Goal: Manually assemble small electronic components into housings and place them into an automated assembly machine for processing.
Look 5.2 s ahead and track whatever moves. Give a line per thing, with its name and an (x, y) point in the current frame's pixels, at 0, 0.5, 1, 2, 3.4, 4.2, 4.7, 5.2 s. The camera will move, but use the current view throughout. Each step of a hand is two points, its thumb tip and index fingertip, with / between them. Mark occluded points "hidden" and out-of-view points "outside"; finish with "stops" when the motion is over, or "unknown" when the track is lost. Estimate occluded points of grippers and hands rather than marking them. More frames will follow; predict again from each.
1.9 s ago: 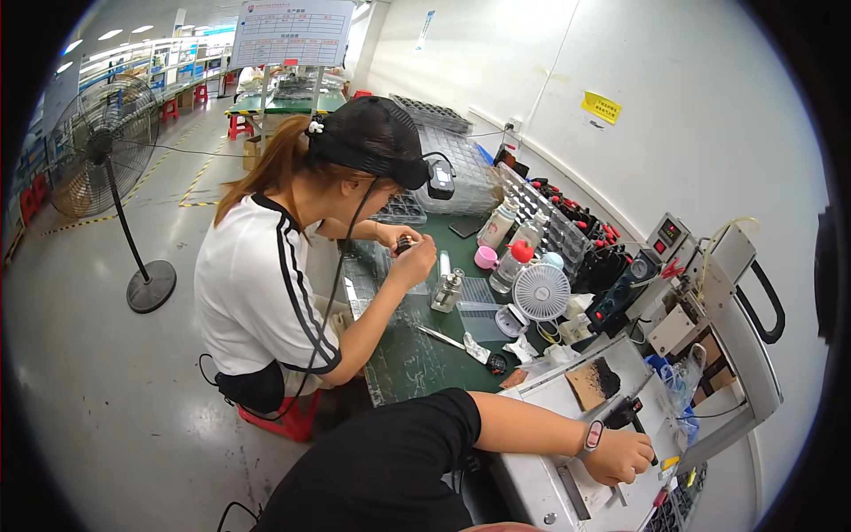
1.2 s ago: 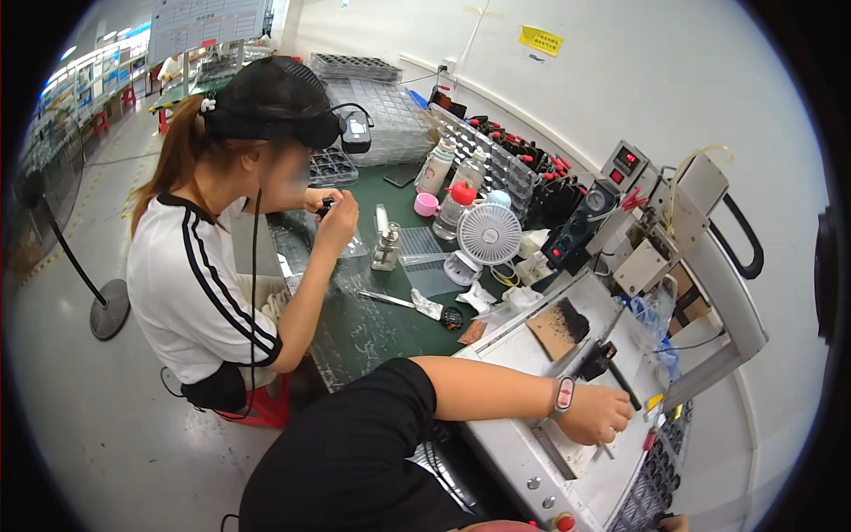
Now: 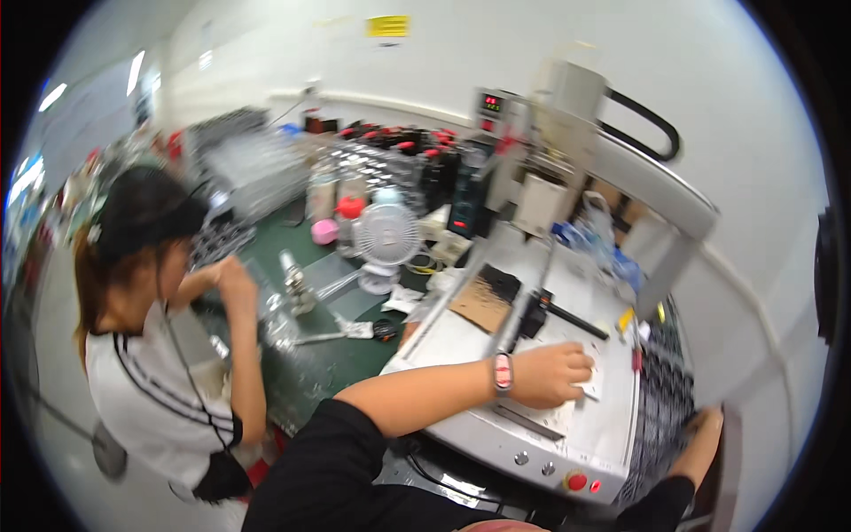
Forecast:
stack of black round housings: hidden (704, 414) (590, 341) (577, 350) (569, 360) hidden hidden (582, 363)
left hand: (565, 396)/(571, 391) (568, 404)/(570, 399) (590, 311)/(602, 326) (573, 318)/(588, 326) (575, 384)/(595, 345) (581, 385)/(594, 336) (582, 387)/(596, 353) (587, 383)/(597, 338)
right hand: (693, 437)/(703, 429) (696, 427)/(708, 412) (575, 360)/(588, 315) (555, 365)/(581, 326) (547, 383)/(566, 333) (557, 379)/(564, 344) (561, 377)/(567, 343) (568, 376)/(599, 327)

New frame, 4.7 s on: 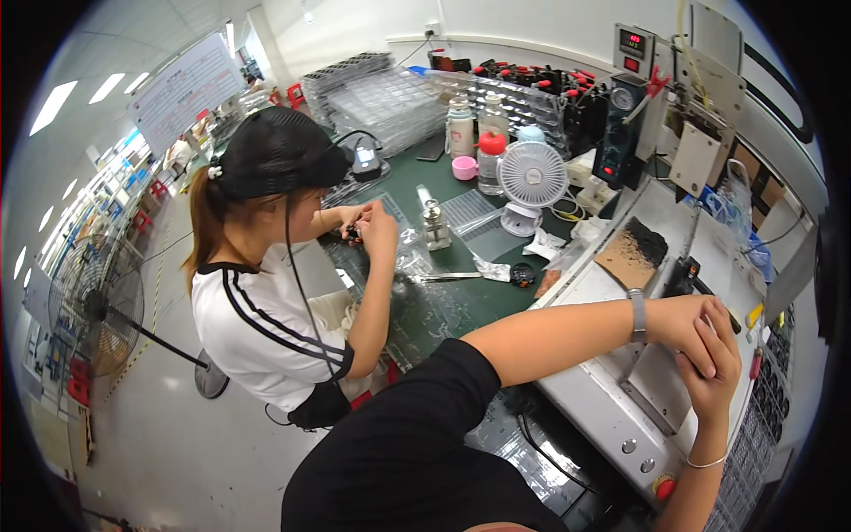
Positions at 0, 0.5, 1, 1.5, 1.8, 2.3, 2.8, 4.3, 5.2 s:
stack of black round housings: hidden (707, 348) (706, 349) (705, 348) (704, 346) (705, 348) (703, 349) (711, 331) (711, 302)
left hand: (703, 378)/(722, 341) (708, 374)/(726, 323) (709, 377)/(725, 302) (708, 377)/(720, 301) (710, 378)/(724, 306) (707, 374)/(721, 305) (707, 374)/(723, 302) (711, 353)/(737, 310) (722, 301)/(726, 278)
right hand: (685, 359)/(699, 322) (689, 360)/(730, 311) (691, 356)/(720, 315) (690, 358)/(716, 319) (693, 358)/(716, 319) (690, 354)/(713, 318) (689, 353)/(713, 316) (697, 349)/(724, 342) (711, 346)/(743, 308)

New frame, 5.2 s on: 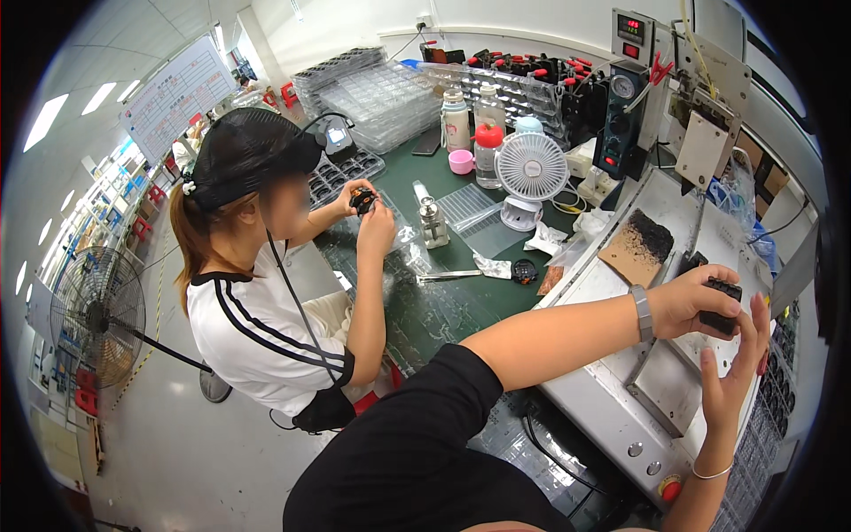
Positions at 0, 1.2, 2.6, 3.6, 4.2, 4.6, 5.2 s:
stack of black round housings: (719, 305) (722, 331) (708, 349) (722, 331) stops
black round housing with copper insert: (695, 262) (695, 262) (695, 262) (712, 256) (696, 223) (692, 216) (472, 270)
left hand: (731, 305)/(734, 279) (729, 348)/(736, 298) (716, 355)/(730, 309) (712, 267)/(701, 264) (701, 234)/(691, 234) (700, 224)/(690, 226) (474, 286)/(462, 281)
right hand: (718, 351)/(752, 312) (694, 383)/(703, 395) (682, 361)/(717, 336) (709, 321)/(727, 309) (710, 310)/(737, 319) (719, 316)/(744, 315) (709, 263)/(712, 266)

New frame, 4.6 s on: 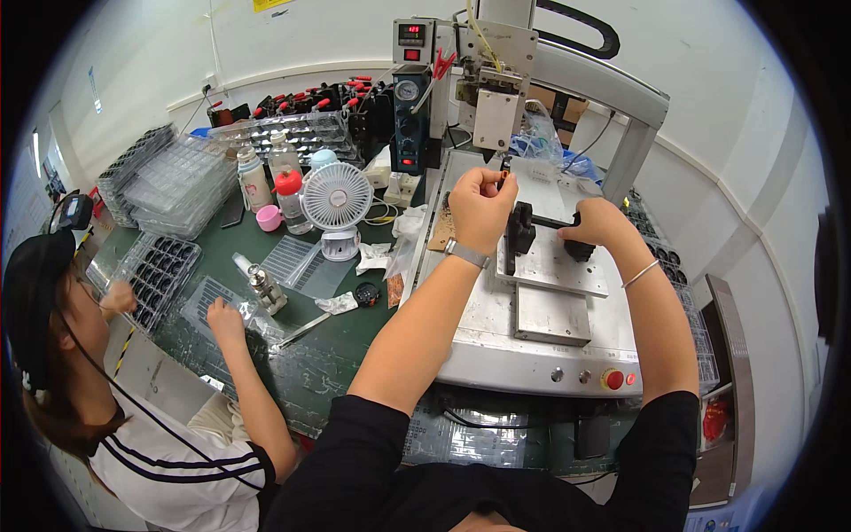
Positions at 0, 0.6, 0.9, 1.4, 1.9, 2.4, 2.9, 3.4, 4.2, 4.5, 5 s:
black round housing with copper insert: (504, 173) (326, 311) (318, 372) (317, 379) (317, 379) (317, 379) hidden hidden hidden hidden hidden
cardboard piece with black residue: (440, 226) (440, 226) (440, 226) (440, 226) (440, 226) (440, 226) (440, 226) (478, 224) (473, 215) (472, 204) (480, 205)
left hand: (513, 176)/(505, 181) (334, 325)/(322, 325) (320, 367)/(307, 369) (404, 354)/(397, 347) (472, 315)/(446, 282) (473, 315)/(453, 285) (527, 257)/(517, 209) (485, 223)/(465, 188) (484, 234)/(447, 196) (483, 226)/(445, 195) (491, 229)/(457, 198)
right hand: (563, 237)/(586, 224) (533, 202)/(537, 203) (524, 211)/(525, 212) (520, 206)/(528, 211) (497, 200)/(522, 173) (542, 423)/(551, 378) (525, 411)/(550, 375) (534, 405)/(552, 380) stops

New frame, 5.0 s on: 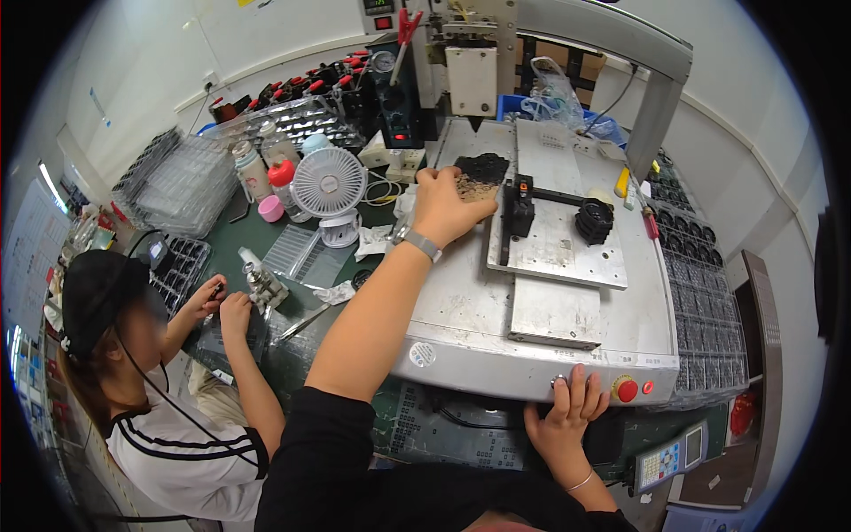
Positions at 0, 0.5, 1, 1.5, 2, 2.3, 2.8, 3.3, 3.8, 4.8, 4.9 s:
cardboard piece with black residue: (477, 180) (479, 178) (483, 178) (481, 164) (447, 167) (447, 180) (446, 203) stops
left hand: (493, 206)/(454, 173) (496, 206)/(459, 173) (496, 203)/(459, 175) (488, 175)/(467, 173) (471, 192)/(438, 178) (507, 181)/(494, 145) (561, 284)/(563, 271) (563, 306)/(568, 293) (579, 386)/(602, 384) (585, 406)/(604, 399) (585, 404)/(603, 397)

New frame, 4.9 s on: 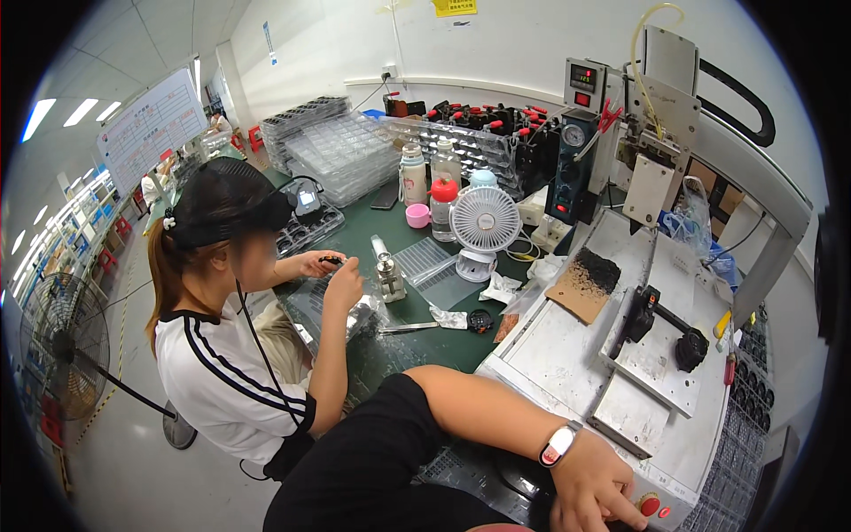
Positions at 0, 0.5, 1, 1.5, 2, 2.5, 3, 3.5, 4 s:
left hand: (612, 502)/(630, 501) (610, 495)/(626, 489) (613, 507)/(630, 497) (584, 514)/(592, 502) (617, 503)/(619, 479) (606, 516)/(623, 498) (595, 511)/(614, 500) (623, 491)/(642, 483) (512, 419)/(514, 401)
right hand: (606, 486)/(610, 480) (567, 501)/(579, 491) (586, 474)/(598, 464) (567, 495)/(592, 483) (561, 500)/(587, 484) (558, 498)/(583, 481) (570, 490)/(595, 473) (574, 489)/(600, 479) (577, 488)/(611, 473)

